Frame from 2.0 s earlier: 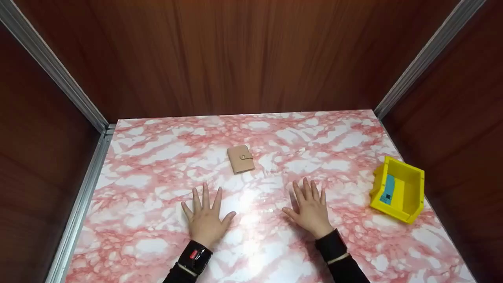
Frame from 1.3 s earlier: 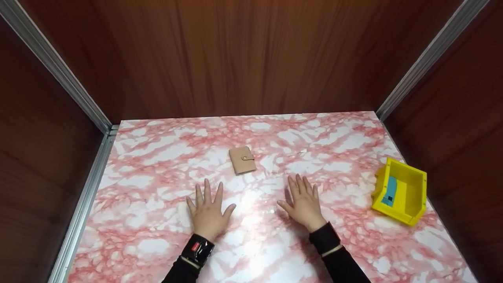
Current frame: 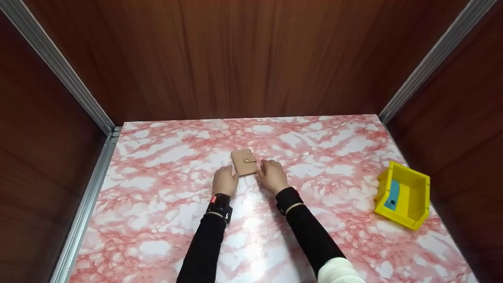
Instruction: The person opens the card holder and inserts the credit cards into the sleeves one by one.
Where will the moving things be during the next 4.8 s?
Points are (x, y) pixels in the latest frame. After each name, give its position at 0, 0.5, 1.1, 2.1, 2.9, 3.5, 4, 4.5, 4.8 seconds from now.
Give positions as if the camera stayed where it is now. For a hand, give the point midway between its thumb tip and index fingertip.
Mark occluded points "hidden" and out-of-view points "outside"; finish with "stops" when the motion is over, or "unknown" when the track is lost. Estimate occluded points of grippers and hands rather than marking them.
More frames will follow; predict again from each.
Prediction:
tan leather card holder: (244, 162) (244, 162) (247, 168) (261, 186) (266, 194) stops
left hand: (239, 167) (242, 171) (243, 170) (256, 189) (261, 197) stops
right hand: (264, 163) (260, 166) (262, 169) (278, 188) (283, 198) (283, 199) (285, 196) (277, 191) (275, 193)

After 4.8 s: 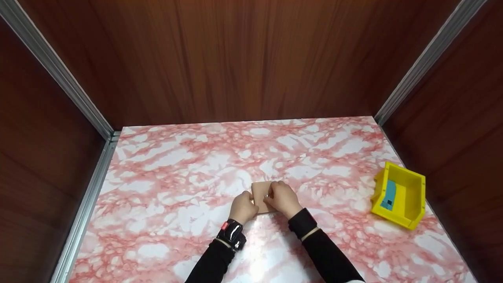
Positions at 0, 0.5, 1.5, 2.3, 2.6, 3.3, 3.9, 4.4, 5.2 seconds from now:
left hand: (258, 202) (259, 202) (258, 202) (258, 202) (258, 202) (258, 202) (258, 202) (261, 195) (280, 193)
right hand: (273, 194) (273, 193) (274, 192) (277, 189) (283, 185) (291, 190) stops

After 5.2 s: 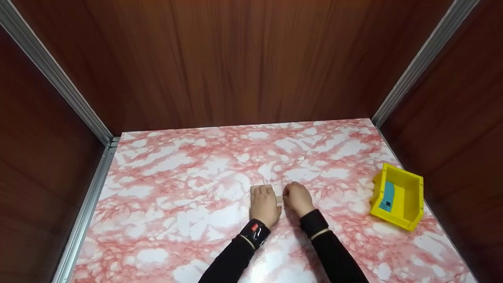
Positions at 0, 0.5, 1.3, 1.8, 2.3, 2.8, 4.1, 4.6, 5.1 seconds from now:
tan leather card holder: (264, 200) (264, 200) (264, 200) (263, 199) (263, 200) (261, 201) (254, 202) stops
left hand: (279, 195) (278, 196) (276, 194) (273, 195) (264, 194) (256, 196) (236, 204) (234, 206) (232, 206)

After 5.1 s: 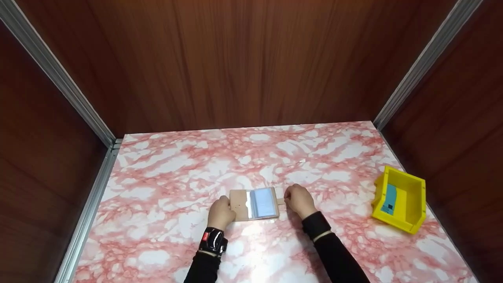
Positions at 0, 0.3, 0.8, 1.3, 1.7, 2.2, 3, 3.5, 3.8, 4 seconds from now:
right hand: (290, 197) (291, 197) (291, 197) (291, 195) (299, 189) (323, 182) (367, 181) (383, 181) (391, 182) (396, 185)

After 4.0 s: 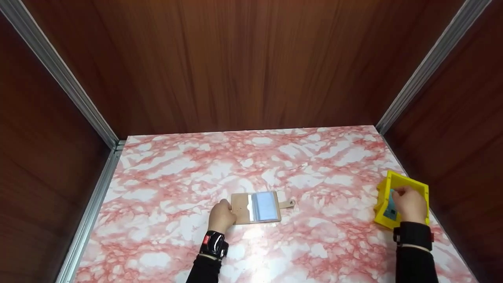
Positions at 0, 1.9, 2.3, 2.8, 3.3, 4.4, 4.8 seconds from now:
right hand: (399, 190) (395, 204) (396, 203) (398, 200) (401, 198) (399, 194) (397, 193)

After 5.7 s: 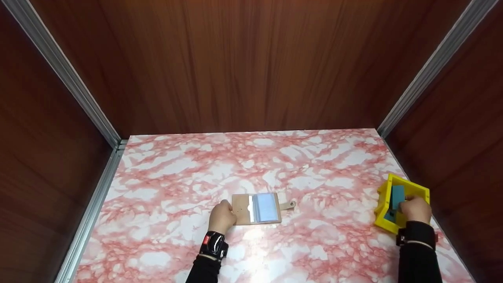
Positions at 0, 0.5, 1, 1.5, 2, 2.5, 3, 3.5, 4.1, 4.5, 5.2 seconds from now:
blue credit card with black stripe: (398, 198) (401, 197) (405, 191) (394, 178) (367, 170) (343, 171) (325, 174) (309, 177) (293, 181) (284, 185) (275, 187)
left hand: (235, 212) (235, 211) (236, 212) (236, 211) (236, 211) (236, 212) (235, 211) (235, 212) (236, 211) (236, 210) (245, 196)
right hand: (407, 200) (413, 200) (420, 194) (407, 181) (379, 172) (355, 172) (336, 175) (320, 179) (305, 182) (297, 186) (288, 188)

